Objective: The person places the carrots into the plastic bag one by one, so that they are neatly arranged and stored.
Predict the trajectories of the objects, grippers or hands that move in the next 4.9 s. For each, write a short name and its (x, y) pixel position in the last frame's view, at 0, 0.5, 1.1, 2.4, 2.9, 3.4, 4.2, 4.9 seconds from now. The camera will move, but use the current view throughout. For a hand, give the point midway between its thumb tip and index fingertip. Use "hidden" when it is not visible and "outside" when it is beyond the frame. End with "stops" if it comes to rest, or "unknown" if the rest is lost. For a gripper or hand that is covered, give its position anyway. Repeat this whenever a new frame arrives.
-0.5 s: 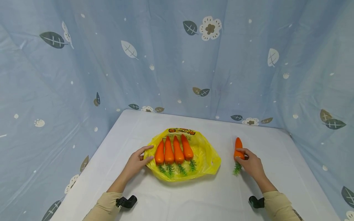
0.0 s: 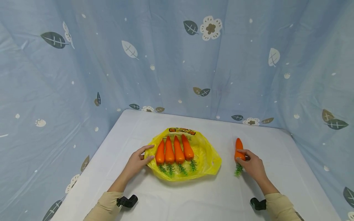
orange toy carrot: (240, 152) (239, 151) (236, 151) (228, 151) (226, 151) (222, 151) (212, 154) (203, 153)
right hand: (238, 156) (238, 155) (236, 155) (228, 157) (226, 158) (223, 158) (214, 162) (203, 158)

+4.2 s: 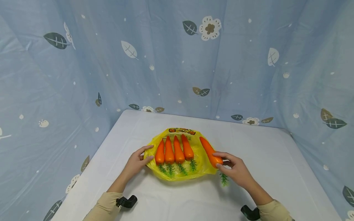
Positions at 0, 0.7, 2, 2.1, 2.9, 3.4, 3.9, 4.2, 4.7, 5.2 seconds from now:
orange toy carrot: (211, 153) (202, 152) (193, 147) (193, 146) (196, 147) (199, 151) stops
right hand: (214, 161) (203, 158) (192, 148) (191, 147) (194, 152) (196, 155) (198, 156) (197, 156) (198, 155) (200, 155)

